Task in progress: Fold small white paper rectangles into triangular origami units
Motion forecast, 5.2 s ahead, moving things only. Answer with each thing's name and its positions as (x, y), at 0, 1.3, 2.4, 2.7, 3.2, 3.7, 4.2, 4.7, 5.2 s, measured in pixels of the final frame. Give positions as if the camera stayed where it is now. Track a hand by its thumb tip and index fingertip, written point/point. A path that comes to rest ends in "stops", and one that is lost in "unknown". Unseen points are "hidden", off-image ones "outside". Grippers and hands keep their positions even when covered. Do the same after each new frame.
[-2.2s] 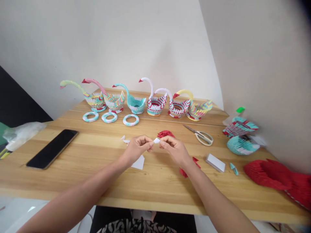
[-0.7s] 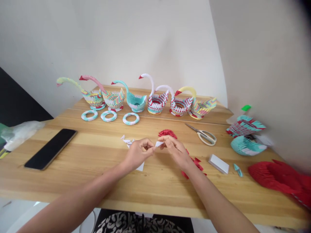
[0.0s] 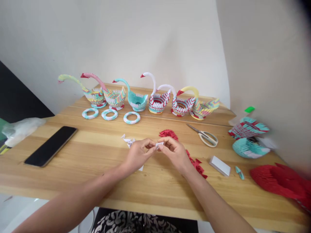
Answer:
left hand: (157, 147)/(157, 149) (157, 145)/(158, 147) (157, 145)/(157, 149) (156, 147)/(159, 147) (156, 148)/(162, 142) (154, 146)/(159, 137) (156, 147)/(158, 135) (155, 149)/(163, 141) (154, 147)/(160, 137)

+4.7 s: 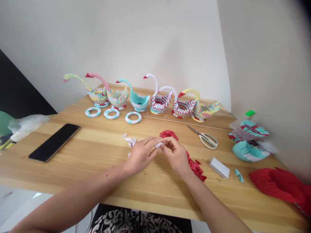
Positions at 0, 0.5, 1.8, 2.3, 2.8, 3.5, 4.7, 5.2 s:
left hand: (156, 148)/(163, 140) (155, 146)/(161, 137) (157, 144)/(155, 147) (157, 144)/(156, 148) (158, 144)/(158, 145) (161, 147)/(158, 145) (159, 145)/(159, 147) (156, 145)/(157, 147)

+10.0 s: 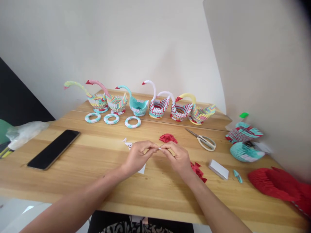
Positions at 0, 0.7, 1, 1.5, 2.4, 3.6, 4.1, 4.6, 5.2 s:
small folded white paper unit: (159, 148) (159, 151) (156, 147) (151, 142) (155, 146) (154, 147) (154, 145) stops
scissors with cream handles: (202, 140) (202, 140) (202, 140) (203, 138) (181, 170) (180, 171) (174, 167) (176, 170) (176, 169)
left hand: (157, 148)/(159, 151) (158, 151)/(157, 154) (156, 147)/(155, 151) (151, 141)/(150, 144) (153, 142)/(152, 146) (154, 143)/(152, 148) (154, 142)/(152, 145) (152, 140)/(150, 145) (152, 139)/(150, 144)
right hand: (162, 149)/(160, 150) (161, 151)/(160, 154) (159, 150)/(158, 153) (198, 138)/(196, 139) (189, 177)/(183, 165) (184, 175)/(178, 167) (176, 170)/(170, 163) (178, 172)/(172, 165) (179, 171)/(173, 165)

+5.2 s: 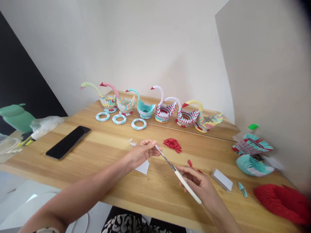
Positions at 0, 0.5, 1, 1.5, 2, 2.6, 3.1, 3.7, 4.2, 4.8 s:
small folded white paper unit: (157, 148) (158, 147) (157, 146) (158, 148) (155, 145) (153, 143) (153, 141) (155, 145) (152, 139) (158, 146)
scissors with cream handles: (178, 174) (178, 173) (176, 170) (176, 171) (170, 167) (168, 166) (170, 166) (171, 166) (202, 142) (209, 150)
left hand: (157, 142)/(155, 147) (158, 143)/(156, 147) (157, 142)/(156, 145) (158, 144)/(157, 147) (157, 142)/(155, 143) (155, 139)/(153, 142) (154, 137)/(153, 141) (156, 141)/(155, 144) (151, 135)/(151, 139) (158, 143)/(157, 148)
right hand: (181, 175)/(175, 169) (181, 175)/(175, 169) (181, 177)/(177, 167) (179, 175)/(175, 168) (174, 173)/(170, 164) (172, 171)/(167, 164) (174, 172)/(170, 165) (174, 171)/(170, 164) (203, 146)/(200, 142) (159, 149)/(155, 144)

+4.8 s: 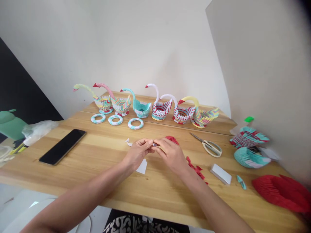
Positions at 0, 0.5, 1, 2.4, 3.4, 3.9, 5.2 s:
small folded white paper unit: (154, 144) (157, 140) (154, 146) (148, 149) (134, 144) hidden hidden
white paper rectangle: (141, 167) (141, 167) (141, 167) (141, 167) (141, 167) (141, 167) (145, 147)
left hand: (154, 142)/(153, 146) (144, 137)/(144, 141) (154, 147)/(155, 148) (147, 146)/(146, 153) (135, 140)/(135, 140) (139, 140)/(145, 139) (145, 145)/(147, 144)
right hand: (155, 147)/(152, 143) (158, 140)/(157, 141) (156, 147)/(154, 147) (154, 150)/(149, 149) (144, 145)/(140, 143) unknown

